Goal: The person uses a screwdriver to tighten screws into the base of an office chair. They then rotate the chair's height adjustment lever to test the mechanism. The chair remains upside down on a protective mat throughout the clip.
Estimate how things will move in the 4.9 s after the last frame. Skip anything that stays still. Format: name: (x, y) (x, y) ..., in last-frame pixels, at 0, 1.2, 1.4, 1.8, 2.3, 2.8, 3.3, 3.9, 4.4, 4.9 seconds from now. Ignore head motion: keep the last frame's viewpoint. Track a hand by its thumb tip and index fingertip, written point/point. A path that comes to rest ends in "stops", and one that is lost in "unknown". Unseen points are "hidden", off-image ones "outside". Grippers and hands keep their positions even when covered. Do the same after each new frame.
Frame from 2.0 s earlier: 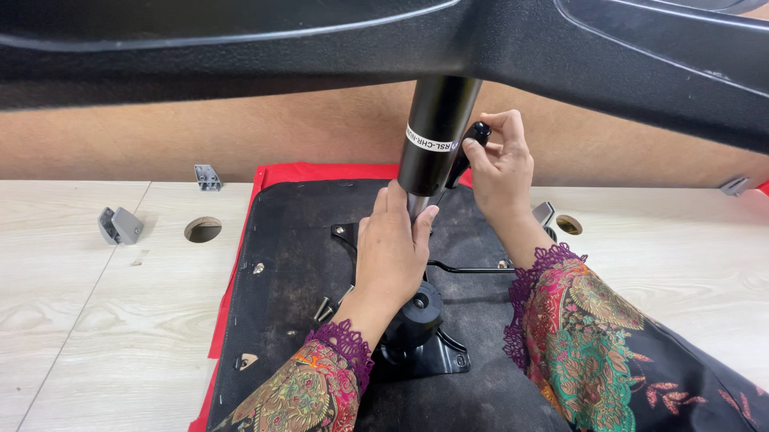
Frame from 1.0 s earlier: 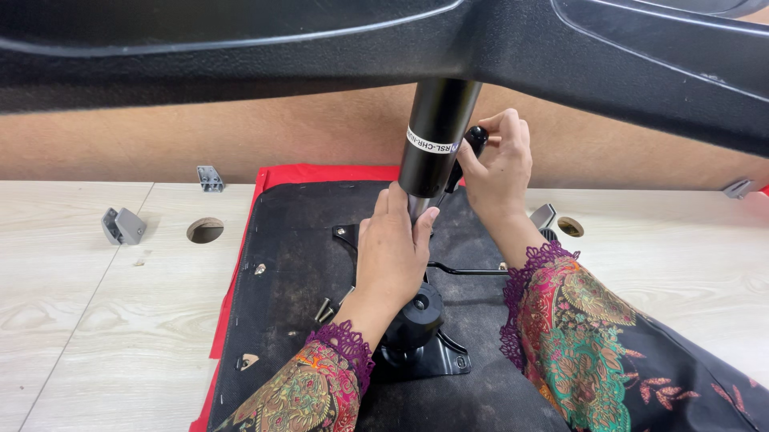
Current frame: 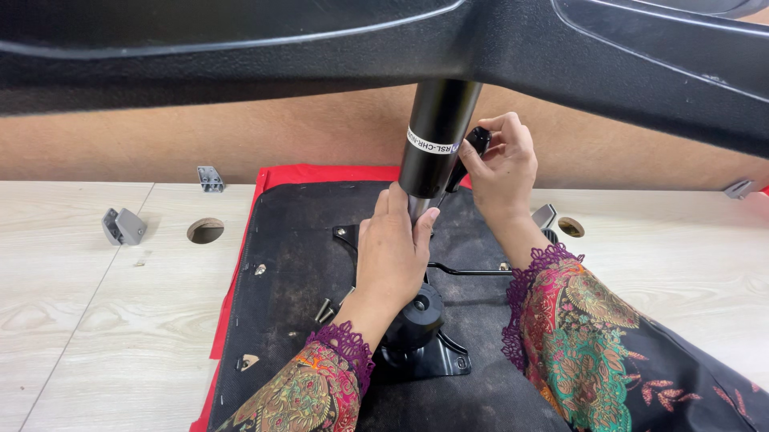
right hand: (463, 140)/(481, 128) (459, 139)/(468, 127) (470, 142)/(469, 129) (460, 137)/(472, 123) (463, 144)/(486, 137) (461, 143)/(464, 124) (458, 143)/(471, 133) (467, 139)/(476, 124) (459, 148)/(488, 133) (464, 143)/(481, 133)

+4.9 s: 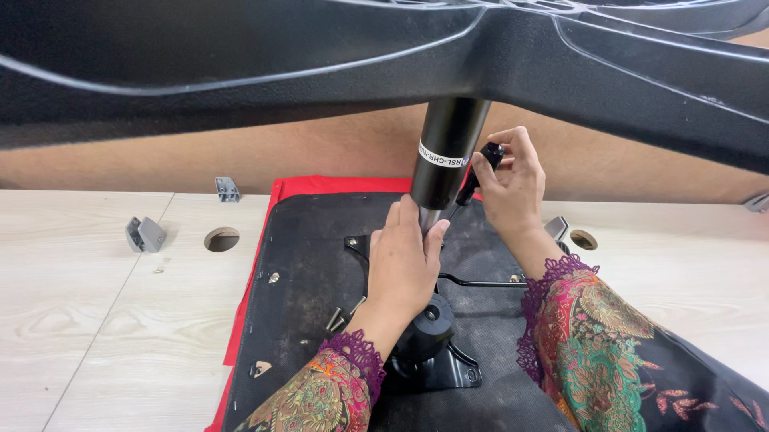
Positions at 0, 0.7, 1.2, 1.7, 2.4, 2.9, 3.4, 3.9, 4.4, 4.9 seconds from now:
right hand: (475, 155)/(492, 145) (470, 154)/(476, 142) (468, 150)/(468, 148) (482, 148)/(473, 138) (472, 149)/(476, 147) (478, 149)/(474, 141) (470, 149)/(476, 150) (472, 148)/(478, 144) (468, 151)/(466, 139) (472, 152)/(472, 147)

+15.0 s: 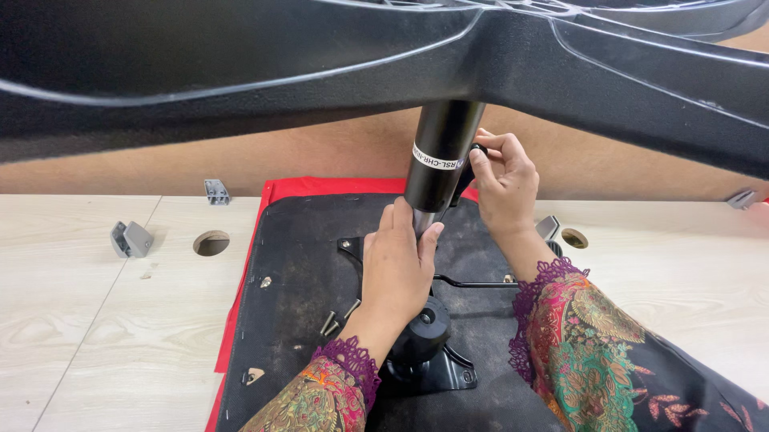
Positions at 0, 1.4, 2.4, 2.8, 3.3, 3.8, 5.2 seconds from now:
right hand: (477, 150)/(478, 148) (484, 157)/(477, 136) (461, 157)/(468, 148) (467, 155)/(463, 142) (470, 153)/(472, 149) (464, 153)/(471, 148) (475, 162)/(471, 149)

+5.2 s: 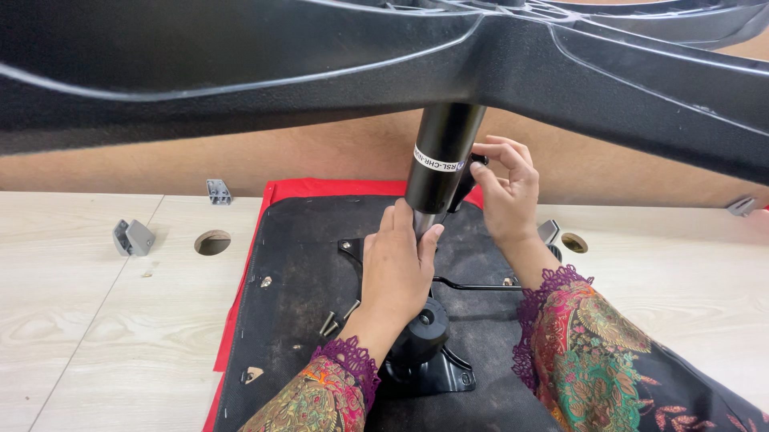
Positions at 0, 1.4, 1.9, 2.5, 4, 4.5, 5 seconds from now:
right hand: (478, 165)/(474, 151) (470, 157)/(465, 150) (460, 161)/(465, 156) (467, 162)/(472, 156) (468, 153)/(475, 148) (462, 162)/(470, 154) (460, 161)/(468, 156)

